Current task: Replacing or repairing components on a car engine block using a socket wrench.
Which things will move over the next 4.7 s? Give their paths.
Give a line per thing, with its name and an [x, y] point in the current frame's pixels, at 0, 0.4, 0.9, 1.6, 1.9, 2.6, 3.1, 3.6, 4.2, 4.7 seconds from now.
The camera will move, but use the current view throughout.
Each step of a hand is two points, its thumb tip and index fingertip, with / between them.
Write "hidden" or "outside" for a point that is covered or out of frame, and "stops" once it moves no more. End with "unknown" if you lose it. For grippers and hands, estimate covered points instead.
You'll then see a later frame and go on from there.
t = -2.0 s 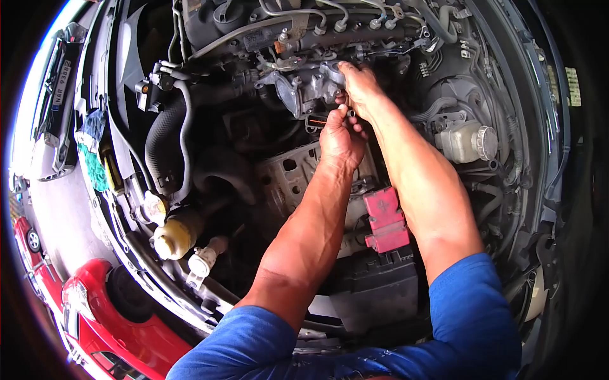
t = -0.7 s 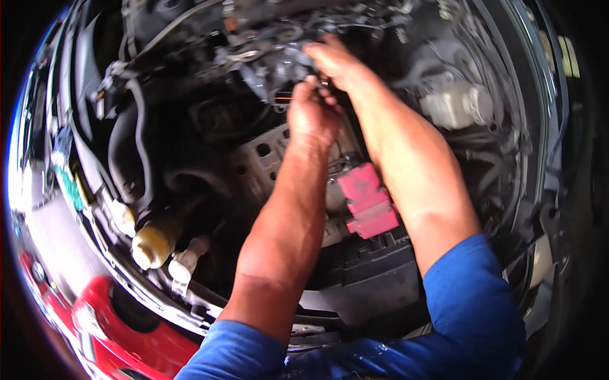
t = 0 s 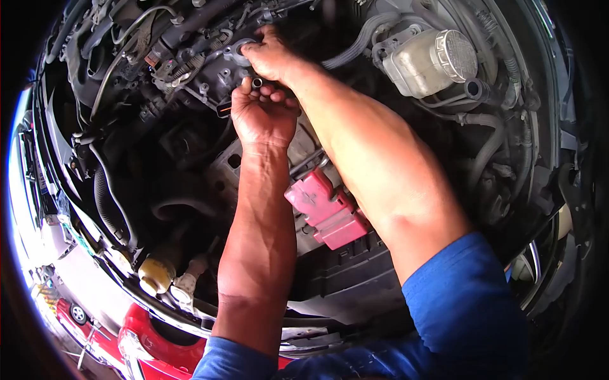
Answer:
left hand: [244, 78]/[256, 87] [243, 78]/[256, 86] [242, 75]/[257, 81] [253, 61]/[268, 76] [252, 65]/[268, 77] [243, 77]/[262, 83] [242, 75]/[264, 85] [302, 16]/[310, 16] [317, 8]/[328, 14] outside
right hand: [237, 46]/[256, 34] [237, 47]/[256, 32] [244, 50]/[258, 38] [245, 39]/[247, 36] [248, 39]/[257, 31] [234, 51]/[253, 32] [225, 48]/[248, 31] [226, 39]/[236, 31] [224, 51]/[239, 30] [230, 54]/[246, 29]

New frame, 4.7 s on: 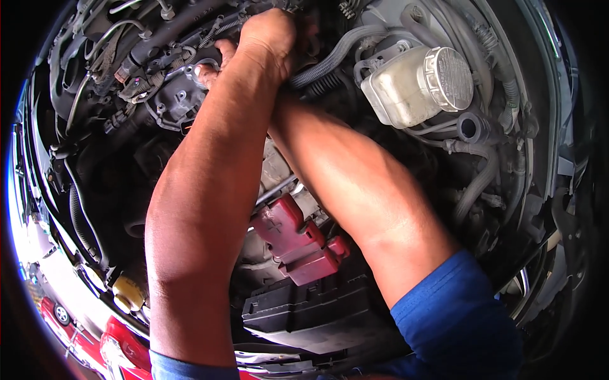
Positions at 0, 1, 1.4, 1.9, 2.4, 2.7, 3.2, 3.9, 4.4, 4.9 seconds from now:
left hand: [292, 9]/[306, 11] [247, 122]/[215, 85] [251, 123]/[221, 85] [250, 129]/[221, 92] [298, 45]/[292, 46] [311, 35]/[300, 36] [287, 16]/[301, 19] outside/[286, 4] [285, 11]/[293, 21] [247, 101]/[215, 71]
right hand: [207, 67]/[226, 40] [213, 63]/[224, 39] [215, 61]/[226, 36] [211, 58]/[218, 41] [215, 57]/[222, 39] [203, 72]/[216, 46] [202, 70]/[215, 42] [199, 73]/[213, 44] [198, 75]/[211, 45] [216, 55]/[218, 44]

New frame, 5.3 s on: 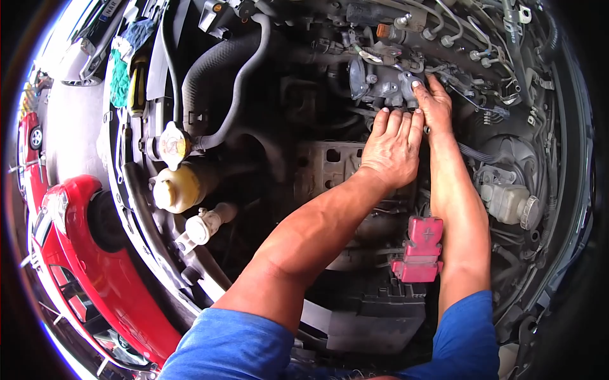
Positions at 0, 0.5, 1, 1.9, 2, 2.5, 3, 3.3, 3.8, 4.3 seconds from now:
left hand: [414, 148]/[416, 108] [453, 133]/[449, 108] [471, 96]/[472, 101] [479, 115]/[473, 110] [466, 132]/[462, 121] [352, 61]/[365, 69] [358, 62]/[366, 71] [356, 63]/[362, 66] [366, 66]/[365, 70] [371, 68]/[368, 72]
right hand: [413, 82]/[416, 72] [405, 78]/[407, 73] [393, 78]/[401, 69] [389, 72]/[396, 65] [393, 70]/[398, 63] [399, 67]/[414, 59] [412, 90]/[415, 94] [434, 101]/[431, 101] [418, 103]/[421, 96] [420, 112]/[416, 93]

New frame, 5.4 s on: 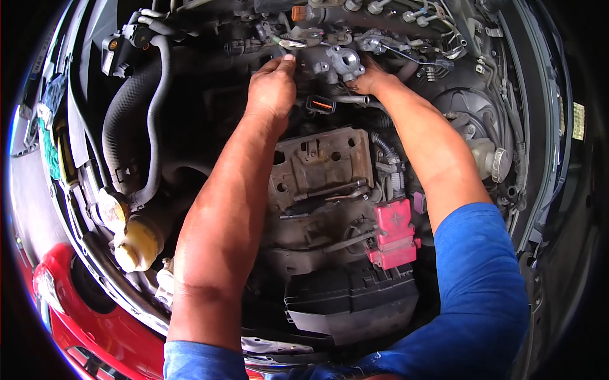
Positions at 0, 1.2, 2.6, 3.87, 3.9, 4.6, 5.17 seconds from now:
right hand: [349, 83]/[342, 69] [341, 80]/[337, 67] [338, 79]/[338, 64] [334, 78]/[332, 63] [334, 77]/[334, 62] [333, 78]/[333, 61] [338, 80]/[338, 62]

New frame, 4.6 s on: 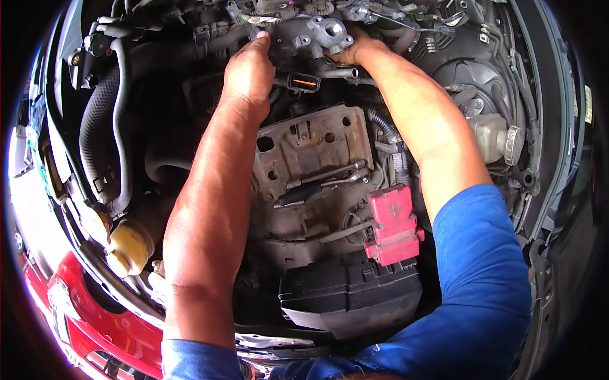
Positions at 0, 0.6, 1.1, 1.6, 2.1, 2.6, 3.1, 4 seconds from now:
green, blue and orange cloth rag: [44, 166] [44, 166] [44, 166] [44, 166] [44, 166] [56, 121] [50, 289] outside
left hand: [265, 33]/[271, 41] [262, 35]/[269, 42] [272, 45]/[274, 47] [308, 137]/[293, 130] [58, 201]/[64, 195] [66, 158]/[73, 158] unknown
right hand: [323, 55]/[322, 36] [329, 56]/[328, 38] [349, 48]/[349, 43] [366, 32]/[382, 49] [392, 220]/[388, 159] [361, 330]/[362, 296] outside/[293, 362] outside

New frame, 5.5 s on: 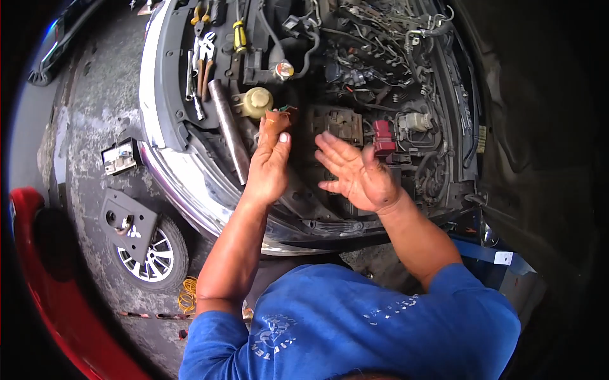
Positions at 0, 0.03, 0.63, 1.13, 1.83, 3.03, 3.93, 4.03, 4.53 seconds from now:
green, blue and orange cloth rag: [274, 129] [285, 131] [297, 136] [303, 158] [348, 190] [395, 203] [394, 259] [394, 264] [392, 285]
left hand: [284, 133]/[286, 116] [296, 139]/[293, 115] [281, 136]/[306, 122] [287, 137]/[301, 130] [353, 216]/[353, 186] [376, 247]/[418, 231] [429, 220]/[435, 211] [437, 223]/[440, 216] [431, 289]/[429, 267]
right hand: [371, 140]/[323, 135] [369, 144]/[320, 137] [333, 162]/[344, 121] [322, 166]/[324, 138] [417, 154]/[363, 128] [447, 202]/[402, 168] [443, 259]/[454, 220] [446, 263]/[450, 221] [426, 270]/[413, 261]

